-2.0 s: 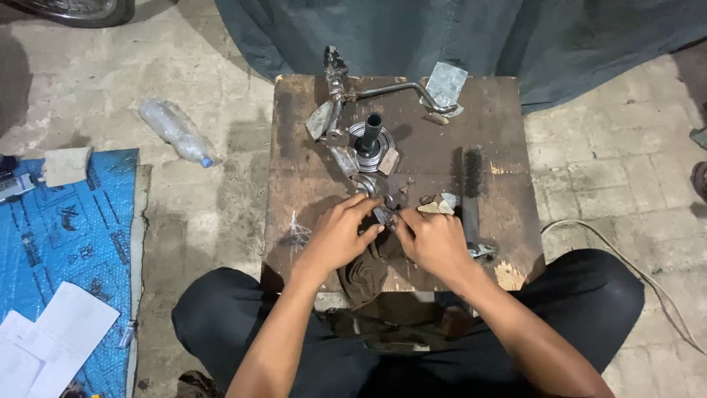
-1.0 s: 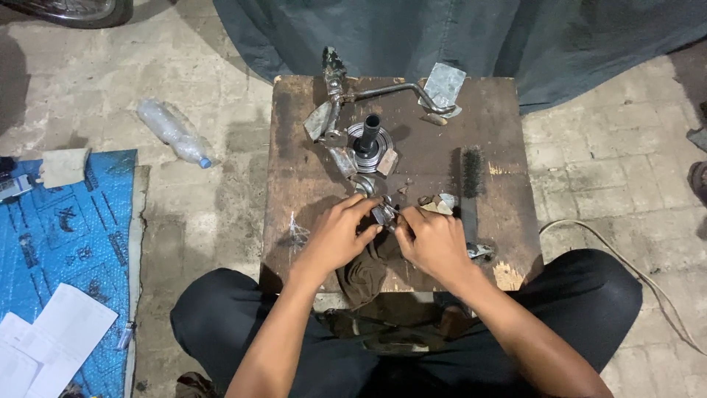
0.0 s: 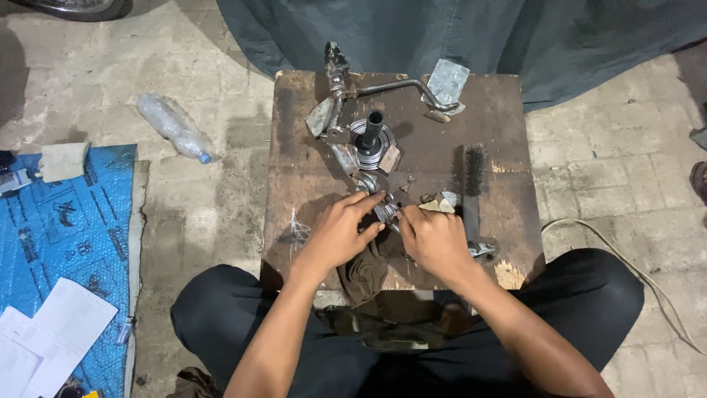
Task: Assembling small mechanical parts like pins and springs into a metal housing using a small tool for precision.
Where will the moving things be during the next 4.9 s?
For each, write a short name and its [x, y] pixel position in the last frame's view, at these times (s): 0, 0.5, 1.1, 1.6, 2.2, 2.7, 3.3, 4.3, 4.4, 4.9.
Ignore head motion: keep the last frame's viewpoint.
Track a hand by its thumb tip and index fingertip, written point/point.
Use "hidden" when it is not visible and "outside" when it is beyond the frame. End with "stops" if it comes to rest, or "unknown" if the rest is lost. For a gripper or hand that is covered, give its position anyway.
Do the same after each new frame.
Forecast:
right hand: [408, 216]/[414, 229] [405, 217]/[415, 224] [405, 217]/[412, 224] [406, 217]/[411, 224] [403, 216]/[412, 225] [405, 220]/[408, 223] [408, 217]/[413, 222] [403, 215]/[411, 227] [402, 216]/[412, 228] [402, 217]/[400, 220]

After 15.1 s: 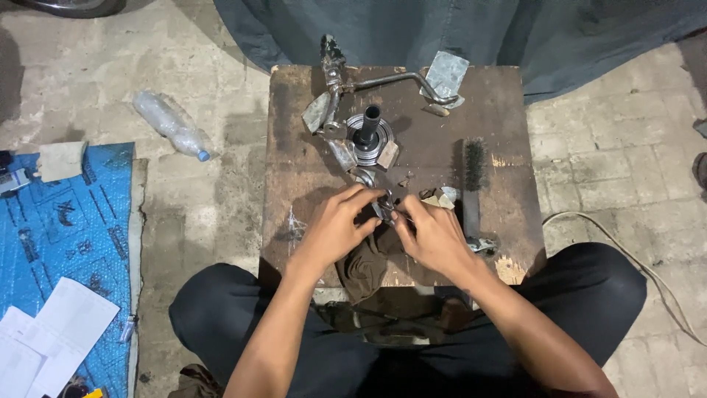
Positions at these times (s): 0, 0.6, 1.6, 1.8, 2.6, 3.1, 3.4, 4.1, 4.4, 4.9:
left hand: [375, 222]/[383, 195] [378, 223]/[386, 195] [379, 224]/[387, 196] [379, 224]/[387, 197] [378, 222]/[385, 196] [379, 224]/[387, 198] [378, 222]/[386, 196] [377, 223]/[384, 195] [373, 223]/[373, 201] [373, 223]/[372, 205]

